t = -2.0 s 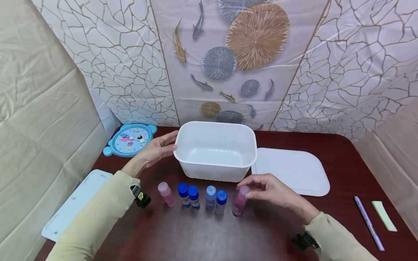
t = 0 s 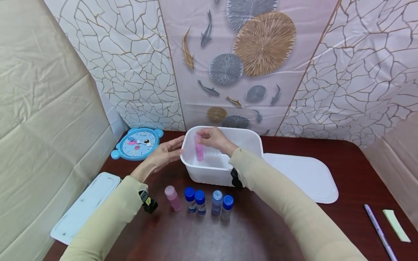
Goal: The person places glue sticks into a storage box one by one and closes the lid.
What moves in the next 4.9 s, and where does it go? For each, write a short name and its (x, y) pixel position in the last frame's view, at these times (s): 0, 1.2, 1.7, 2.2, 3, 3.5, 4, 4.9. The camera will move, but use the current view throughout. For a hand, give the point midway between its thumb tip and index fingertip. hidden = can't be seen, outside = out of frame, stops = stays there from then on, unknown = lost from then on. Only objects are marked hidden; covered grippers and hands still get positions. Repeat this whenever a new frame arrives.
clear glue stick with dark blue cap: (227, 207) (227, 207) (227, 207) (237, 196) (210, 149) (198, 159) stops
right hand: (202, 137) (233, 196) (231, 199) (243, 181) (215, 139) (201, 153) (202, 153) (222, 192)

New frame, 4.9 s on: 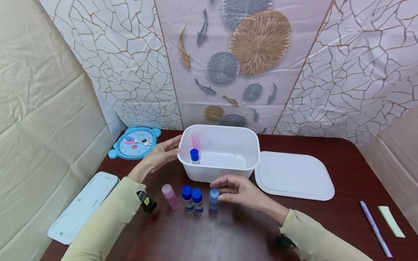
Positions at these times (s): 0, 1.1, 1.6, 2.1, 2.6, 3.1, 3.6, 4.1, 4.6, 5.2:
light blue glue stick: (214, 201) (221, 186) (221, 142) (213, 147) stops
right hand: (219, 190) (228, 171) (231, 129) (218, 135) (218, 138) (224, 128) (216, 164) (203, 189) (200, 193) (202, 192)

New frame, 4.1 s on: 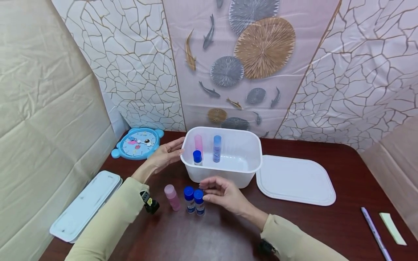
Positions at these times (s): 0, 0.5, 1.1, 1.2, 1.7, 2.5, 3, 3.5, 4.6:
clear glue stick with dark blue cap: (200, 202) (200, 202) (201, 201) (202, 201) (220, 174) (219, 154) (216, 159) stops
right hand: (206, 190) (202, 194) (204, 193) (207, 192) (230, 160) (224, 146) (220, 154) (221, 155) (197, 186)

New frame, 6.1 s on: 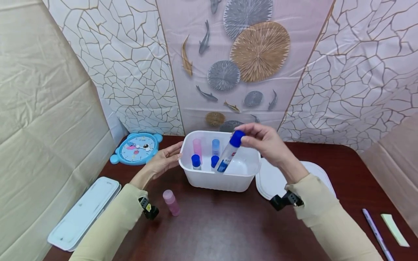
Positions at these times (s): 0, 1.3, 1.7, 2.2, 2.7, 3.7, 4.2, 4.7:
clear glue stick with dark blue cap: (230, 152) (233, 155) (234, 155) (238, 151) stops
pink glue stick: (171, 202) (171, 202) (171, 202) (171, 202) (171, 202) (171, 203) (174, 204) (191, 198)
right hand: (241, 136) (237, 146) (237, 145) (241, 133) (194, 179) (172, 195) (176, 195) (192, 183)

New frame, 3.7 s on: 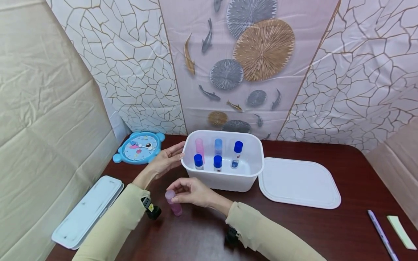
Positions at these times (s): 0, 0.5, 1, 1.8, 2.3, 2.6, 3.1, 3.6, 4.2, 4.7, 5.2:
pink glue stick: (174, 203) (176, 203) (193, 198) (239, 149) (237, 161) (236, 165) (237, 168) stops
right hand: (175, 194) (178, 195) (194, 183) (248, 132) (240, 155) (239, 163) (240, 167) (241, 167) (279, 139) (332, 159) (340, 174)

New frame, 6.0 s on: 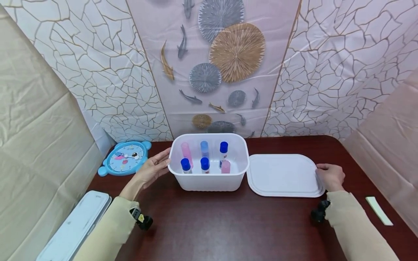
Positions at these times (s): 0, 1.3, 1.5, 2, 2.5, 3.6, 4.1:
white plastic box lid: (285, 175) (282, 148) (281, 143) (256, 144) (241, 133) (207, 143) (204, 150)
left hand: (175, 153) (208, 141) (225, 144) (220, 146) (199, 138) (175, 140) (174, 148)

